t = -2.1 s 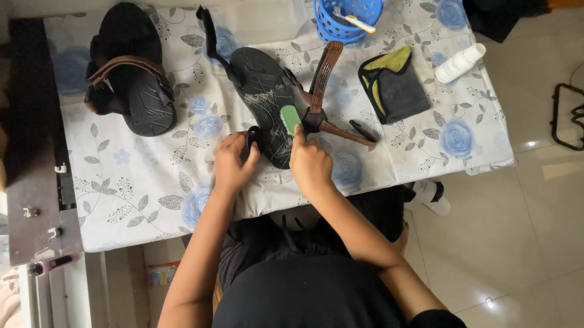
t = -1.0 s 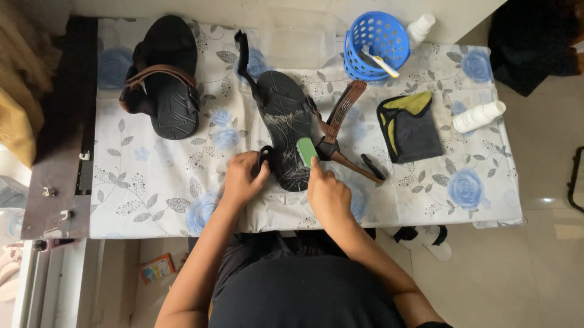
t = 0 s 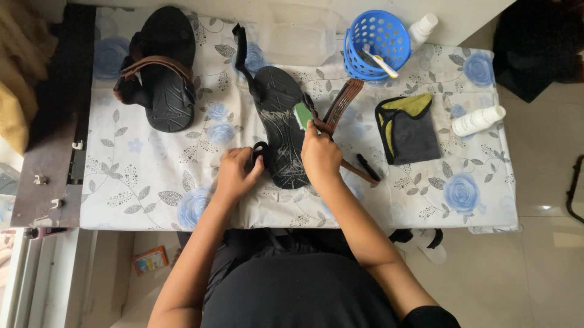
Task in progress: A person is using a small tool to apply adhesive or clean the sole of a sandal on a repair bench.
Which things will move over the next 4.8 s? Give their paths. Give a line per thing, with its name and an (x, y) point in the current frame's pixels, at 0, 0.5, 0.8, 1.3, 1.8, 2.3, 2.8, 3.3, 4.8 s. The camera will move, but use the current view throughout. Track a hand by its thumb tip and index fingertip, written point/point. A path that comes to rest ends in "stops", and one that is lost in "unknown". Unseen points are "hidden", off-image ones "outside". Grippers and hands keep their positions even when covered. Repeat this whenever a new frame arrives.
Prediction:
green scrub brush: (304, 117) (302, 135) (300, 134) (297, 120) (298, 127) (313, 41) (301, 27) (311, 32) (302, 157)
right hand: (309, 134)/(312, 124) (309, 157)/(309, 141) (304, 157)/(309, 141) (301, 138)/(305, 126) (299, 148)/(304, 135) (319, 59)/(323, 44) (311, 36)/(311, 29) (319, 51)/(318, 39) (304, 182)/(307, 167)

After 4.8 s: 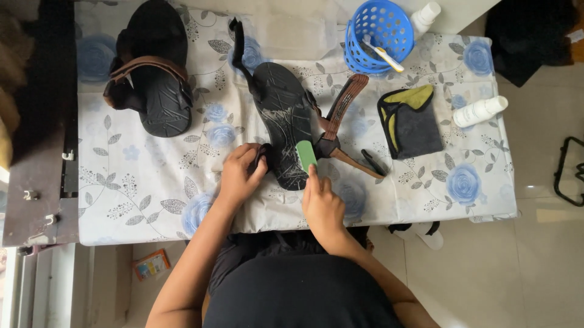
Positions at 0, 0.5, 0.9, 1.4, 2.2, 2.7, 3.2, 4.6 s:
green scrub brush: (307, 157) (303, 143) (299, 122) (306, 144) (305, 113) (304, 126) (303, 162) (288, 156)
right hand: (309, 182)/(311, 167) (306, 168)/(309, 153) (301, 146)/(305, 132) (309, 167)/(312, 152) (309, 131)/(310, 122) (307, 148)/(311, 135) (307, 186)/(307, 171) (295, 180)/(293, 166)

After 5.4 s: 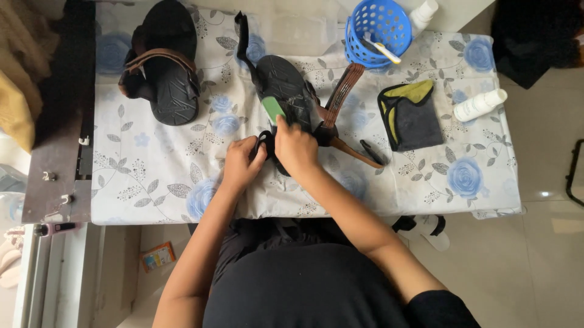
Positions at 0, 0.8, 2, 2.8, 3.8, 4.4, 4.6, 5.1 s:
green scrub brush: (274, 111) (276, 105) (296, 118) (303, 100) (307, 149) (310, 143) (310, 123) (307, 141)
right hand: (278, 135)/(279, 118) (285, 124)/(283, 113) (299, 139)/(301, 126) (303, 125)/(307, 110) (309, 177)/(311, 159) (313, 170)/(316, 153) (311, 147)/(314, 131) (311, 169)/(313, 151)

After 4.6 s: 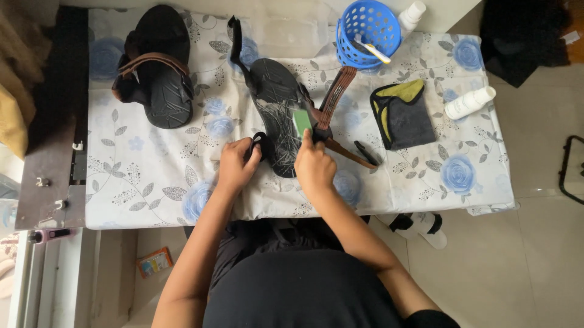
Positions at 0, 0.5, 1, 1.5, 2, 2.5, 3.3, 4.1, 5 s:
green scrub brush: (302, 125) (299, 143) (300, 131) (290, 111) (299, 143) (299, 138) (300, 147) (298, 157) (279, 137)
right hand: (304, 149)/(306, 132) (304, 170)/(306, 152) (306, 158)/(307, 140) (294, 137)/(296, 118) (305, 173)/(306, 152) (301, 167)/(304, 147) (305, 175)/(306, 157) (303, 183)/(302, 166) (286, 166)/(284, 146)

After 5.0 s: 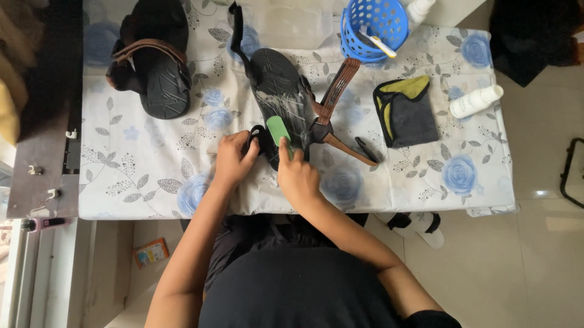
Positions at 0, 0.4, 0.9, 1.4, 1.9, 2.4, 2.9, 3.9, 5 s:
green scrub brush: (278, 131) (277, 136) (271, 109) (274, 127) (279, 149) (274, 122) (266, 108) (269, 105) (275, 116)
right hand: (284, 161)/(283, 140) (286, 170)/(283, 147) (276, 138)/(276, 116) (280, 157)/(279, 134) (285, 183)/(285, 159) (279, 156)/(279, 131) (272, 137)/(271, 115) (277, 132)/(275, 112) (283, 139)/(281, 123)

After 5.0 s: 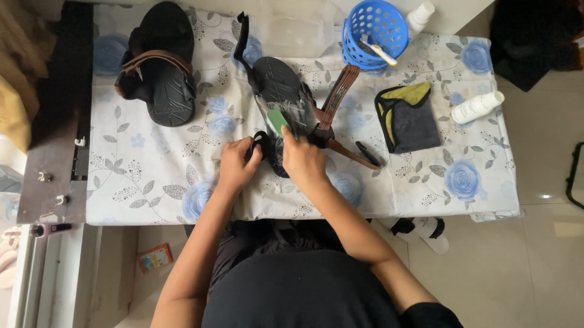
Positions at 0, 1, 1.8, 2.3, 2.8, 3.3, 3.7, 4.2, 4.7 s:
green scrub brush: (278, 123) (287, 118) (293, 140) (285, 114) (293, 137) (301, 159) (288, 114) (288, 142) (291, 155)
right hand: (286, 145)/(284, 129) (291, 140)/(292, 126) (296, 168)/(297, 150) (289, 139)/(290, 120) (297, 163)/(298, 145) (307, 187)/(307, 168) (291, 139)/(293, 121) (291, 168)/(293, 150) (296, 184)/(296, 164)

